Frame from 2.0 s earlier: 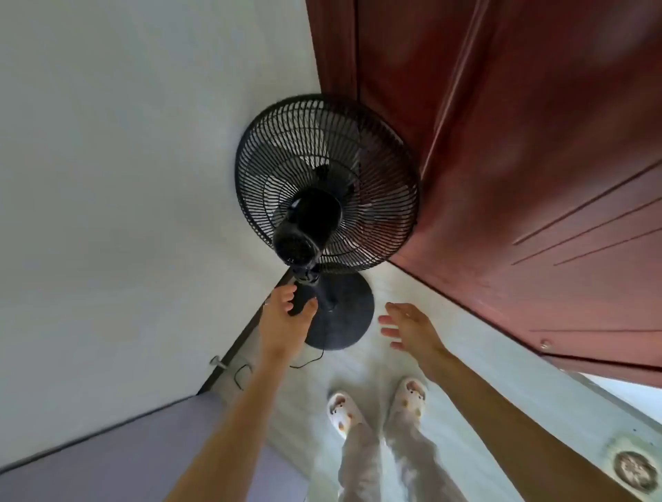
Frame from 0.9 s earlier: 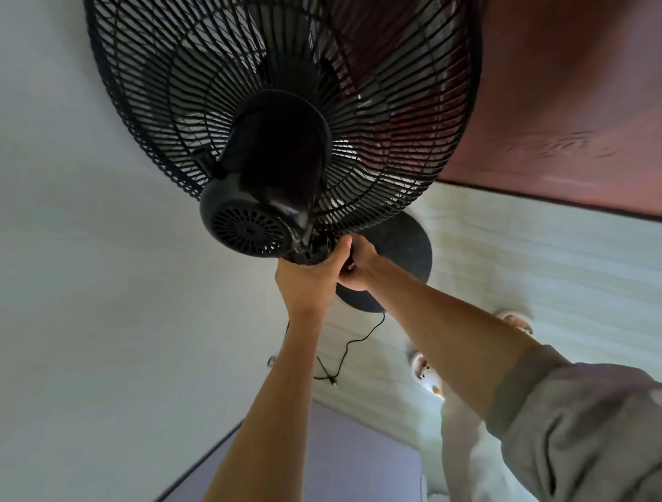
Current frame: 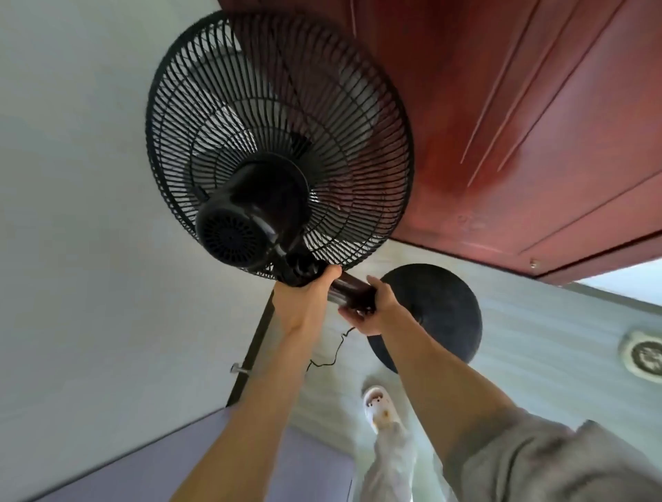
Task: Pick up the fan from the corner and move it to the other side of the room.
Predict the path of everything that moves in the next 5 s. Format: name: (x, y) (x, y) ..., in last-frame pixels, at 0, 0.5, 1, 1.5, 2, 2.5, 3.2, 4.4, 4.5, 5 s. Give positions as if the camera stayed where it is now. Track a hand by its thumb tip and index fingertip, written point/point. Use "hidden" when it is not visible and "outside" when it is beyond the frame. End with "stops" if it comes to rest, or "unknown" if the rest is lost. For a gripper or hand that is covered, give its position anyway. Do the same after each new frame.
black pedestal fan: (308, 269) (512, 328) hidden hidden hidden hidden hidden hidden hidden hidden
left hand: (336, 266)/(312, 264) (661, 402)/(547, 344) unknown
right hand: (358, 276)/(351, 300) (569, 386)/(545, 395) outside unknown

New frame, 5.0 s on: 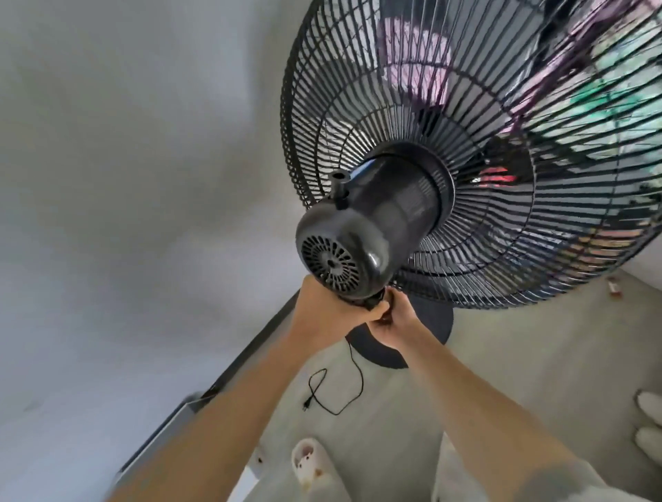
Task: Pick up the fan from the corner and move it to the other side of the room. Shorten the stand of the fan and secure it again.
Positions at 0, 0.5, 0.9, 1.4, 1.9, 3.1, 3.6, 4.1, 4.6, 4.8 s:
black pedestal fan: (374, 288) (366, 257) (397, 246) (379, 260) (380, 280) (386, 272) (393, 279) (411, 274) (410, 277) (415, 280)
left hand: (384, 306)/(373, 281) (380, 291)/(365, 275) (406, 280)/(391, 257) (400, 294)/(371, 269) (406, 327)/(389, 309) (406, 307)/(383, 284) (407, 314)/(385, 288) (403, 320)/(397, 321) (399, 320)/(398, 319) (399, 319)/(397, 329)
right hand: (382, 291)/(369, 294) (383, 277)/(367, 301) (399, 283)/(392, 276) (389, 281)/(372, 294) (384, 346)/(385, 316) (366, 319)/(370, 312) (371, 322)/(378, 319) (378, 322)/(379, 325) (379, 326)/(374, 317) (373, 320)/(374, 318)

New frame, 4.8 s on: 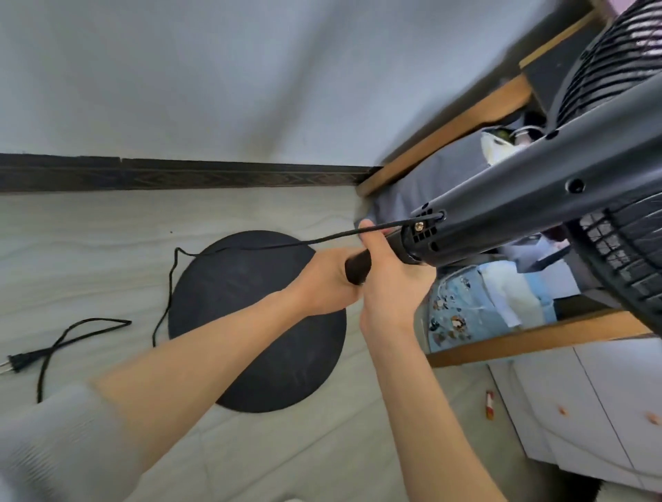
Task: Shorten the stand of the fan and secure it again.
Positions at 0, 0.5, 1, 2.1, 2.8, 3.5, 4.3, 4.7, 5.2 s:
black pedestal fan: (507, 202) (518, 194) (532, 181) (525, 176) (521, 180) (525, 177) (506, 179) stops
left hand: (357, 283)/(365, 289) (356, 283)/(365, 275) (352, 282)/(363, 274) (354, 281)/(367, 271) (351, 287)/(361, 273) (357, 276)/(370, 283) (354, 277)/(373, 278) (366, 277)/(364, 278) (359, 278)/(380, 268)
right hand: (357, 236)/(372, 228) (369, 237)/(406, 228) (369, 231)/(408, 219) (362, 239)/(388, 221) (357, 274)/(364, 226) (364, 240)/(398, 227) (355, 252)/(365, 238) (354, 228)/(391, 220) (352, 235)/(370, 225)

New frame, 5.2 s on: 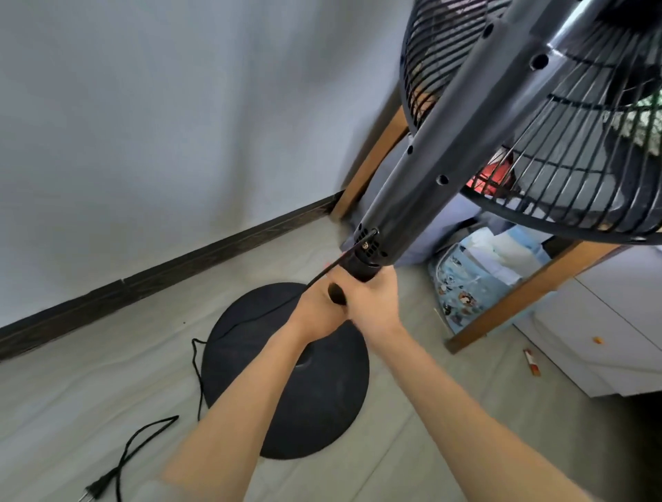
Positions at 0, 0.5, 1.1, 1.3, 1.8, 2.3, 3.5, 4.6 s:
black pedestal fan: (429, 181) (434, 175) (437, 173) (440, 173) (427, 173) (423, 168) (412, 127) (499, 2)
left hand: (351, 301)/(364, 287) (352, 303)/(360, 295) (347, 311)/(358, 291) (348, 312)/(353, 292) (344, 312)/(335, 292) (374, 274)/(370, 272) (354, 247)/(346, 227) (353, 241)/(350, 228)
right hand: (327, 273)/(339, 258) (333, 271)/(346, 253) (344, 270)/(357, 255) (341, 268)/(386, 242) (381, 262)/(395, 226) (368, 206)/(398, 193) (326, 186)/(336, 176) (401, 53)/(420, 43)

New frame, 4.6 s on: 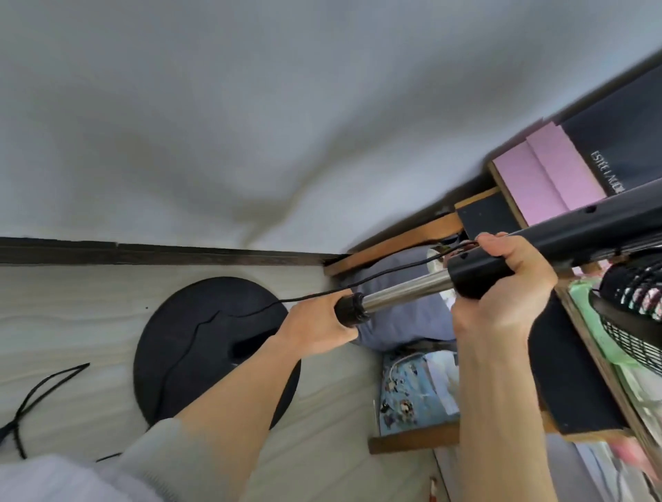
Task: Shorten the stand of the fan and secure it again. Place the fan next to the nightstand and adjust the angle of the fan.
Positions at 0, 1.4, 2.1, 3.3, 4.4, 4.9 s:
black pedestal fan: (559, 243) (544, 188) (539, 186) (525, 181) (495, 179) (496, 183)
left hand: (355, 329)/(359, 318) (365, 268)/(356, 262) (361, 278)/(358, 270) (516, 250)/(540, 171) (509, 230)/(505, 207) (509, 232)/(505, 211)
right hand: (481, 240)/(492, 233) (465, 175)/(491, 187) (460, 185)/(485, 196) (331, 298)/(348, 274) (329, 287)/(353, 267) (332, 287)/(350, 283)

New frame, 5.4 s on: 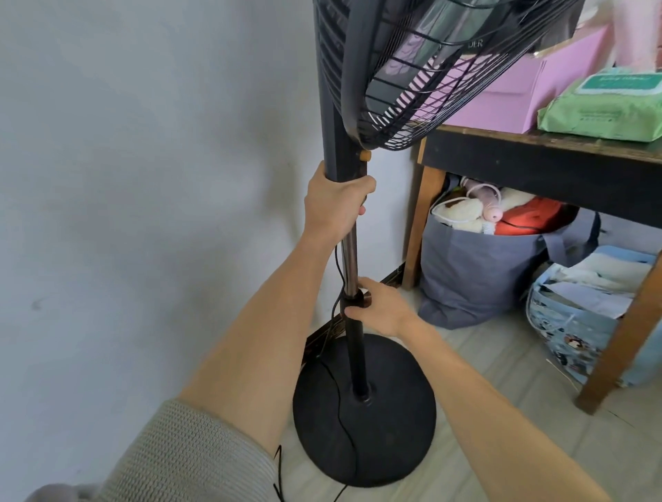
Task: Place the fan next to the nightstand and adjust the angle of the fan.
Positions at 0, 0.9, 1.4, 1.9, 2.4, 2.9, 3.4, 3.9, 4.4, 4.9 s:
right hand: (344, 312)/(348, 285) (344, 304)/(348, 291) (338, 308)/(357, 295) (342, 311)/(347, 291) (337, 315)/(355, 296) (340, 314)/(346, 295) (337, 328)/(342, 312) (331, 324)/(337, 313) (327, 312)/(339, 307) (330, 312)/(333, 299)

